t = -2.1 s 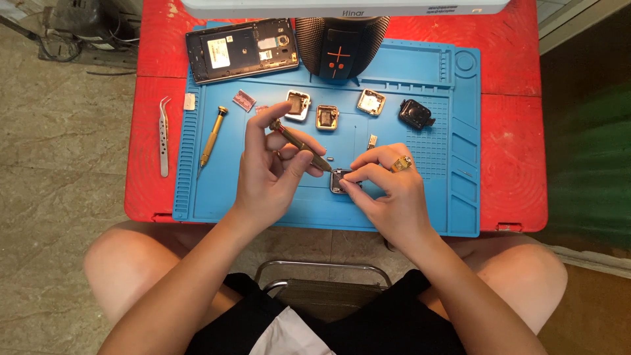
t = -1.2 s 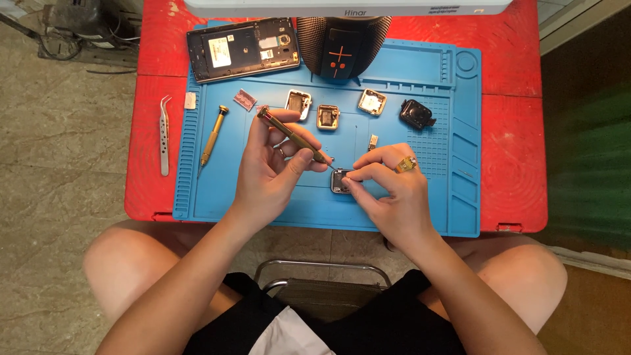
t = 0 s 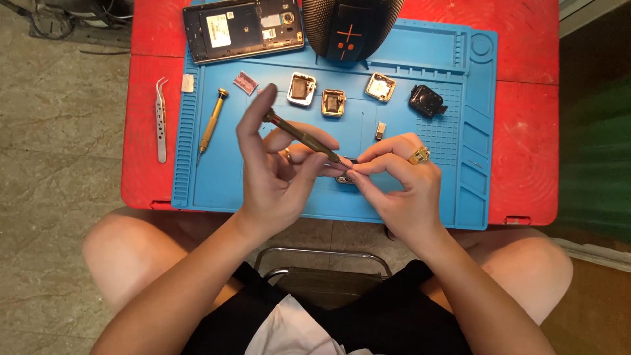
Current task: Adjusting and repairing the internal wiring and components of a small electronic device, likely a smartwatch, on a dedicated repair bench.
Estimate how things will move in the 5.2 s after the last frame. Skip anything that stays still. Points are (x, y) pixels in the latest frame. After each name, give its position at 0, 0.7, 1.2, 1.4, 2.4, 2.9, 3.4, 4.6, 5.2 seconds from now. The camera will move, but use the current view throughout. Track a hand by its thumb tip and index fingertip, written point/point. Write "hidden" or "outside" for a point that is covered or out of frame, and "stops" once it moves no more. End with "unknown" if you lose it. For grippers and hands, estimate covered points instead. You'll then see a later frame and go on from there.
dark brass precision screwdriver with red ring: (307, 139) (311, 143) (313, 145) (316, 146) (333, 164) (338, 167) (323, 153) (322, 145) (337, 156)
left hand: (321, 154)/(271, 92) (328, 159)/(285, 100) (329, 160)/(290, 101) (329, 163)/(294, 105) (337, 173)/(330, 136) (340, 174)/(336, 138) (327, 160)/(318, 123) (333, 157)/(324, 116) (343, 164)/(348, 129)
right hand: (349, 168)/(356, 174) (348, 171)/(355, 177) (348, 172)/(355, 178) (347, 172)/(355, 178) (350, 167)/(354, 175) (350, 172)/(354, 174) (361, 197)/(364, 156) (359, 186)/(350, 166) (358, 185)/(350, 169)

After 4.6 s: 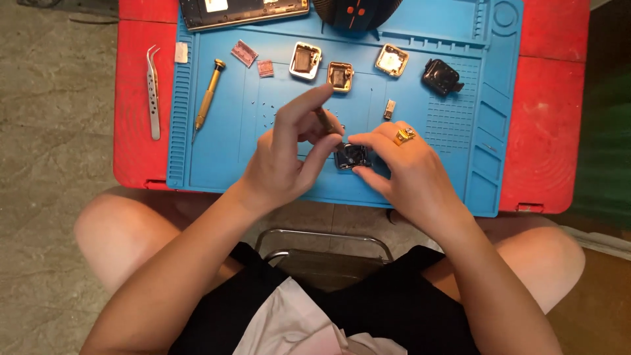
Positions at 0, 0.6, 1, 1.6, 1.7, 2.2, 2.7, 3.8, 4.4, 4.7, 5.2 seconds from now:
dark brass precision screwdriver with red ring: (324, 120) (340, 134) (342, 135) (341, 136) (341, 136) (343, 136) (352, 143) (352, 142) (350, 145) (348, 142) hidden
left hand: (336, 134)/(327, 88) (346, 143)/(353, 104) (345, 143)/(354, 107) (345, 144)/(353, 109) (345, 144)/(354, 108) (345, 145)/(354, 112) (347, 148)/(373, 124) (356, 151)/(370, 126) (361, 155)/(369, 130) (357, 151)/(368, 127) (327, 171)/(396, 182)
right hand: (363, 166)/(353, 145) (362, 166)/(354, 149) (362, 167)/(352, 148) (362, 166)/(352, 147) (363, 166)/(353, 148) (361, 167)/(351, 148) (361, 168)/(362, 154) (357, 166)/(361, 153) (356, 166)/(358, 149) stops

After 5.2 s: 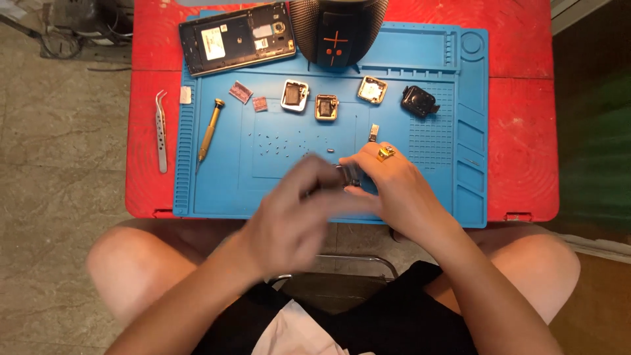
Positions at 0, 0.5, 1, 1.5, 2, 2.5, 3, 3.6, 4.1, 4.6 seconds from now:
dark brass precision screwdriver with red ring: hidden hidden hidden (277, 144) (314, 155) (326, 130) (328, 128) (331, 130) (341, 136) (342, 137)
open dark smartwatch body with flex cables: (348, 176) (343, 177) (343, 177) (340, 179) (340, 179) (361, 165) (355, 168) (353, 166) (362, 171) (361, 172)
left hand: (314, 194)/(376, 200) (309, 181)/(363, 177) (299, 192)/(343, 180) (294, 153)/(306, 152) (327, 177)/(323, 174) (344, 163)/(348, 157) (344, 159)/(350, 150) (343, 162)/(355, 147) (349, 174)/(371, 152) (355, 178)/(366, 157)
right hand: (353, 185)/(349, 169) (352, 187)/(346, 165) (355, 188)/(346, 166) (351, 191)/(341, 169) (351, 190)/(337, 171) (367, 163)/(351, 154) (365, 163)/(360, 141) (366, 164)/(356, 149) (371, 161)/(365, 154) (369, 164)/(358, 156)

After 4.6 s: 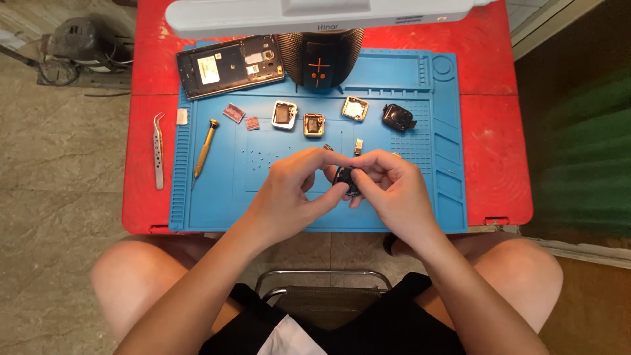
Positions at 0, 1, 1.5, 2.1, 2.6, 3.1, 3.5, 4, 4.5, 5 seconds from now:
dark brass precision screwdriver with red ring: (327, 149) (304, 157) (293, 161) (292, 157) (290, 161) (293, 150) (295, 140) (298, 127) (271, 130) (258, 141)
open dark smartwatch body with flex cables: (347, 180) (338, 168) (338, 167) (341, 169) (340, 169) (350, 171) (349, 169) (356, 168) stops
left hand: (341, 186)/(350, 166) (321, 163)/(334, 149) (320, 156)/(331, 144) (322, 154)/(331, 141) (321, 155)/(332, 145) (335, 184)/(339, 149) (336, 176)/(341, 148) (294, 145)/(329, 133) (268, 134)/(290, 124) (246, 127)/(274, 137)
right hand: (354, 174)/(344, 167) (344, 172)/(337, 150) (346, 172)/(337, 151) (345, 177)/(336, 149) (345, 179)/(335, 154) (348, 165)/(341, 146) (349, 165)/(333, 146) (354, 173)/(337, 155) (361, 174)/(344, 156) (359, 172)/(343, 151)

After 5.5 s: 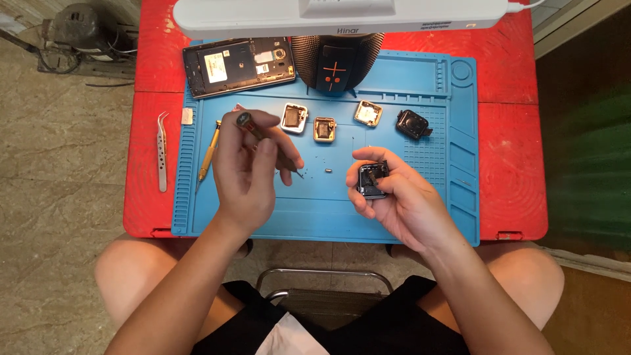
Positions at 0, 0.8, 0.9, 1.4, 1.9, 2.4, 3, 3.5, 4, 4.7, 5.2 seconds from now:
dark brass precision screwdriver with red ring: (269, 144) (255, 132) (254, 129) (260, 133) (264, 134) (268, 135) (270, 136) (277, 134) (281, 132) (250, 133) (280, 143)
left hand: (265, 136)/(276, 127) (251, 128)/(258, 109) (258, 128)/(255, 107) (275, 136)/(264, 111) (282, 137)/(269, 116) (286, 138)/(274, 119) (289, 140)/(277, 120) (293, 138)/(282, 118) (296, 138)/(284, 116) (266, 137)/(253, 118) (292, 150)/(287, 138)
right hand: (377, 189)/(353, 157) (375, 187)/(357, 155) (373, 189)/(357, 155) (367, 190)/(355, 158) (366, 189)/(355, 159) (364, 189)/(354, 158) (363, 189)/(354, 159) (373, 183)/(356, 159) (397, 169)/(364, 159) (388, 172)/(364, 159) (383, 186)/(369, 152)

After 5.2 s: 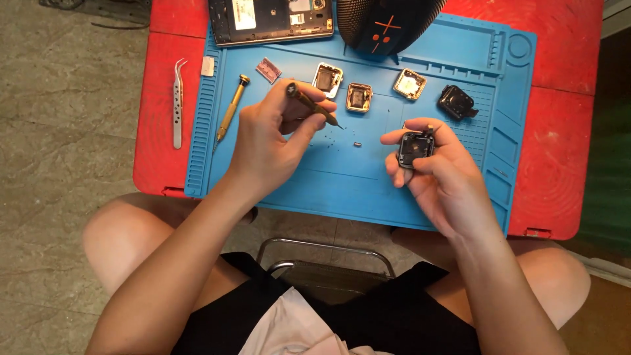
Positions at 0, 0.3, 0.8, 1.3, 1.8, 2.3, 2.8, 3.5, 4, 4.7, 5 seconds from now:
dark brass precision screwdriver with red ring: (314, 106) (328, 111) (308, 92) (300, 91) (304, 93) (338, 118) (341, 121) (343, 125) stops
open dark smartwatch body with flex cables: (416, 151) (419, 155) (417, 158) (405, 153) (408, 155) (413, 159) (411, 161) (411, 163) stops
left hand: (325, 115)/(322, 100) (336, 118)/(338, 104) (320, 99)/(316, 84) (308, 100)/(307, 83) (311, 100)/(309, 87) (344, 121)/(340, 111) (348, 126)/(345, 117) (348, 129)/(347, 118) stops
right hand: (417, 166)/(406, 128) (413, 162)/(407, 135) (410, 162)/(403, 139) (400, 157)/(394, 134) (398, 156)/(398, 139) (371, 160)/(376, 146) (372, 154)/(376, 151) (370, 157)/(376, 156) stops

